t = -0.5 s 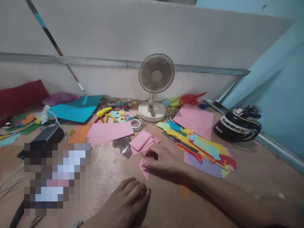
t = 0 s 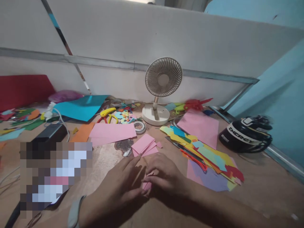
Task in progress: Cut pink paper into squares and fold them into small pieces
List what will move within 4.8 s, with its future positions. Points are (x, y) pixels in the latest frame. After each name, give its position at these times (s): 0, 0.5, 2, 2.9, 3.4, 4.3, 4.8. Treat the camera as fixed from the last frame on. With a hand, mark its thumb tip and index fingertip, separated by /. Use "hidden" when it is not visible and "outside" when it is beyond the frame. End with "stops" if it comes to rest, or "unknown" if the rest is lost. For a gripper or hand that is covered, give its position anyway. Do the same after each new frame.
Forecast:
small folded pink paper: (147, 184) (149, 181) (142, 172) (143, 172) (143, 172) (144, 179) (147, 179)
left hand: (149, 188)/(148, 168) (150, 189)/(143, 178) (138, 186)/(144, 188) (141, 188)/(149, 185) (141, 185)/(146, 188) (143, 188)/(146, 185) (145, 196)/(147, 191)
right hand: (144, 175)/(148, 174) (148, 178)/(152, 178) (145, 174)/(148, 177) (143, 172)/(148, 171) (147, 176)/(146, 172) (146, 177)/(150, 168) (153, 166)/(151, 171)

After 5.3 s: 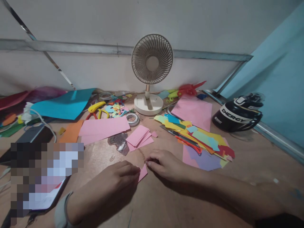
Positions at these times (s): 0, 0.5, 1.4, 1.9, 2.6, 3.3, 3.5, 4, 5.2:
right hand: (148, 163)/(146, 168) (149, 164)/(143, 166) (148, 163)/(143, 162) (148, 166)/(140, 158) (148, 166)/(145, 166) (146, 167)/(149, 172) (148, 170)/(151, 174) (151, 169)/(157, 178) (149, 168)/(160, 172)

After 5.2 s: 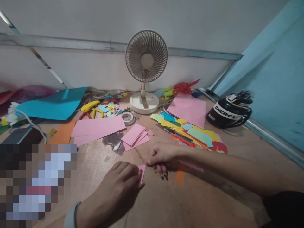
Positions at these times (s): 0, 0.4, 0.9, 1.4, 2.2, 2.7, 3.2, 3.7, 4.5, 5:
small folded pink paper: (142, 173) (139, 166) (139, 168) (133, 158) (131, 158) (131, 159) (132, 163) (136, 166) (136, 179) (137, 170)
left hand: (143, 180)/(143, 181) (137, 177)/(146, 176) (126, 167)/(133, 161) (133, 166)/(133, 150) (133, 165)/(137, 164) (130, 160)/(133, 167) (132, 157)/(132, 159) (139, 156)/(143, 155) (144, 175)/(150, 172) (140, 162)/(145, 158)
right hand: (145, 166)/(156, 170) (144, 156)/(145, 159) (139, 172)/(141, 162) (134, 155)/(136, 163) (133, 158)/(139, 176) (142, 152)/(140, 149) (131, 164)/(141, 168) (142, 180)/(131, 166) (135, 193)/(126, 187) (135, 178)/(127, 176)

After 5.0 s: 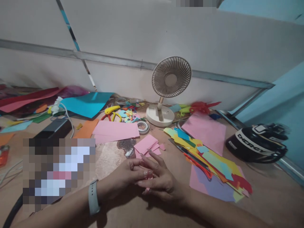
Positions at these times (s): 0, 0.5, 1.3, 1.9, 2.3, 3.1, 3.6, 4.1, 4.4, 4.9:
small folded pink paper: (148, 182) (147, 171) (146, 168) (146, 169) (145, 165) (144, 167) (144, 168) (145, 169) (147, 173) (147, 169)
left hand: (154, 174)/(158, 172) (149, 167)/(151, 164) (149, 166)/(152, 160) (150, 169)/(154, 161) (148, 165)/(149, 161) (151, 167)/(155, 162) (154, 172)/(157, 164) (150, 170)/(148, 157) (153, 174)/(148, 153) (150, 173)/(148, 151)
right hand: (144, 190)/(136, 185) (149, 182)/(143, 178) (150, 178)/(144, 174) (149, 178)/(145, 177) (149, 170)/(147, 171) (150, 165)/(148, 169) (150, 166)/(150, 167) (148, 164)/(150, 168) (151, 161)/(153, 171) (148, 166)/(152, 176)

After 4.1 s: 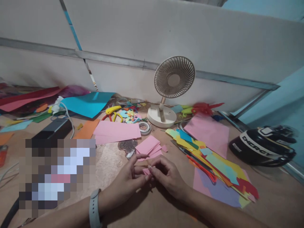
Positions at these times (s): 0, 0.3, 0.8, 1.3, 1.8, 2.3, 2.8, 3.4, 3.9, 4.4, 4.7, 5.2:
small folded pink paper: (148, 172) (150, 176) (150, 171) (151, 171) (151, 172) (151, 176) (151, 176) (150, 175) (153, 173) (151, 177) (151, 180) (152, 181)
left hand: (153, 174)/(150, 159) (156, 178)/(150, 155) (153, 176)/(150, 153) (152, 173)/(151, 156) (150, 165)/(152, 178) (155, 168)/(154, 183) (154, 170)/(151, 185) (152, 172)/(151, 173) (152, 172)/(155, 167) (152, 174)/(155, 166) (152, 179)/(157, 171) (151, 181)/(149, 196)
right hand: (151, 167)/(152, 171) (153, 163)/(156, 174) (151, 169)/(154, 179) (153, 167)/(155, 176) (151, 169)/(153, 178) (153, 170)/(153, 179) (153, 171)/(154, 180) (154, 173)/(154, 172) (152, 173)/(154, 173) (152, 177)/(157, 182) (155, 183)/(156, 193) (156, 184)/(155, 193)

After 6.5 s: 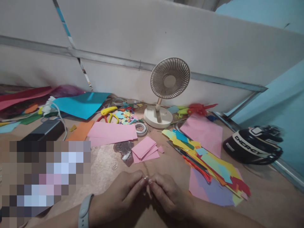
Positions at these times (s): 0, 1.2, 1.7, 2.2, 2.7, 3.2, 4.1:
pink paper rectangle: (144, 147) (143, 145) (144, 148) (146, 193) (146, 183) stops
left hand: (146, 180)/(141, 196) (154, 208)/(140, 218) (156, 208)/(142, 219) outside/(155, 221) outside/(152, 198) outside/(150, 191) outside/(150, 192)
right hand: (151, 185)/(152, 197) (142, 154)/(141, 151) (141, 152)/(144, 162) (157, 206)/(151, 203) (159, 192)/(155, 190) (156, 192)/(154, 191) (151, 182)/(157, 184)

